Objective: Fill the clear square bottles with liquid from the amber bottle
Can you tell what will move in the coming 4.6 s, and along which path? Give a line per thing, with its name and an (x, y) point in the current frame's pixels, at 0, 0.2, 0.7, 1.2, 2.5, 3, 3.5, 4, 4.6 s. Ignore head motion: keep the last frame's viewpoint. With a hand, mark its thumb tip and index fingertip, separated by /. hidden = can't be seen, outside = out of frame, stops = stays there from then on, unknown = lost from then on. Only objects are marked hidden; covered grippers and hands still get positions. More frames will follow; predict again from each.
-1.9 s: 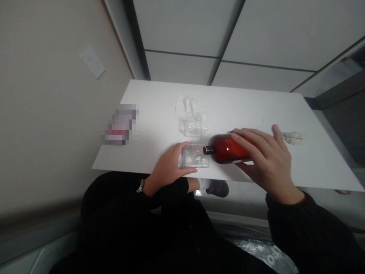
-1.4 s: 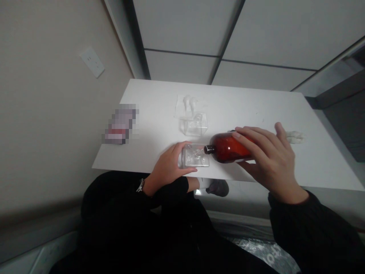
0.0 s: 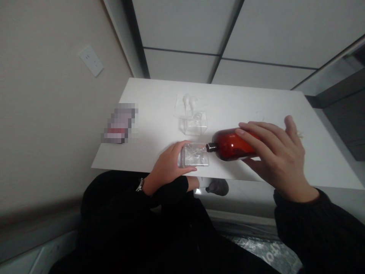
amber bottle: (242, 144) (242, 143) (244, 142) (244, 142) (232, 145) (241, 147) stops
clear square bottle: (194, 155) (194, 154) (194, 154) (195, 154) (194, 155) (176, 144) (173, 125) (182, 122) (187, 146)
clear square bottle: (195, 123) (195, 123) (195, 123) (195, 123) (195, 123) (195, 123) (195, 123) (198, 123) (208, 148)
left hand: (194, 169)/(190, 144) (195, 169)/(191, 144) (194, 169)/(190, 144) (194, 169)/(191, 144) (195, 168)/(191, 144) (176, 155)/(173, 133) (173, 135)/(171, 109) (189, 131)/(191, 106) (199, 169)/(200, 122)
right hand: (241, 146)/(236, 128) (241, 145)/(237, 127) (240, 145)/(238, 127) (239, 144)/(238, 126) (230, 149)/(229, 128) (223, 156)/(247, 135) (224, 155)/(248, 136) (224, 155)/(250, 135) (231, 156)/(250, 133)

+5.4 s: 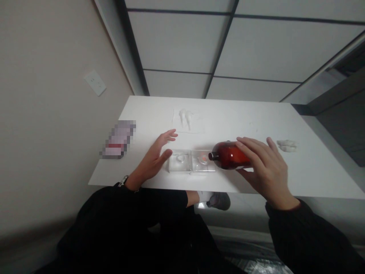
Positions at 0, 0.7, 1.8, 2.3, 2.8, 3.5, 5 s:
amber bottle: (237, 155) (239, 153) (245, 151) (249, 149) (251, 147) (253, 146) (255, 144)
left hand: (172, 151)/(176, 132) (164, 139)/(148, 153) stops
right hand: (235, 158)/(235, 142) (239, 156)/(234, 140) (242, 154)/(234, 140) (244, 154)/(234, 140) (246, 150)/(238, 136) (248, 148)/(238, 136) (251, 147)/(236, 137)

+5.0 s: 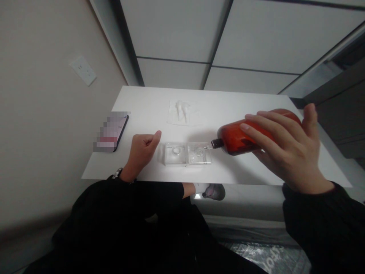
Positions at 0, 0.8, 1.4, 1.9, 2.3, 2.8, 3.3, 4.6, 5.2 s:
amber bottle: (257, 133) (257, 132) (253, 132) (251, 133) (247, 136) (242, 138) (238, 136) (195, 123) (193, 120)
right hand: (251, 137)/(238, 126) (251, 136)/(235, 125) (247, 137)/(229, 128) (244, 137)/(229, 129) (242, 139)/(225, 132) (238, 143)/(227, 128) (228, 150)/(242, 122) (196, 127)/(179, 118) (199, 126)/(177, 122)

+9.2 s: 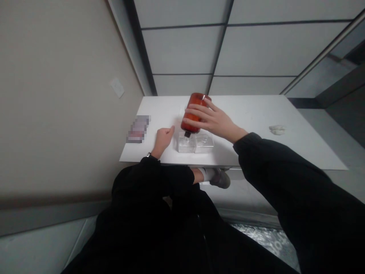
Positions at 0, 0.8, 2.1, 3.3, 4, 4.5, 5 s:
amber bottle: (196, 113) (194, 113) (196, 114) (202, 115) (231, 134) stops
left hand: (175, 125)/(166, 136) (174, 125)/(165, 136) (175, 125)/(166, 136) (175, 126)/(165, 136) (174, 126)/(165, 135) (198, 152)/(196, 130) (192, 144)/(195, 129)
right hand: (201, 119)/(181, 120) (202, 119)/(182, 121) (202, 120)/(182, 121) (204, 120)/(190, 111) (223, 141)/(238, 125) (254, 139)/(251, 129) (230, 128)/(227, 121)

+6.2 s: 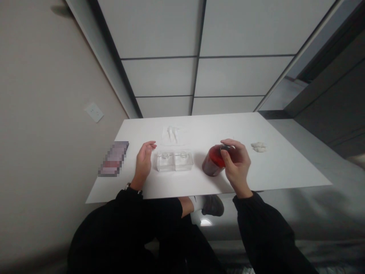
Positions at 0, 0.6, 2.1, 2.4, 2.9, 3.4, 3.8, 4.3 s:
black bottle cap: (226, 147) (222, 141) (214, 139) (213, 140) (212, 140) (211, 141) stops
left hand: (150, 145)/(155, 144) (153, 146)/(159, 149) (155, 148)/(161, 152) (155, 148)/(161, 152) (154, 147)/(161, 151) (154, 148)/(161, 151) (159, 149)/(165, 150) (159, 149)/(166, 150)
right hand: (222, 150)/(224, 145) (219, 142)/(219, 136) (208, 142)/(218, 137) (210, 143)/(215, 136) (216, 139)/(206, 139) (203, 144)/(204, 143) (205, 142)/(203, 142) (209, 144)/(202, 143)

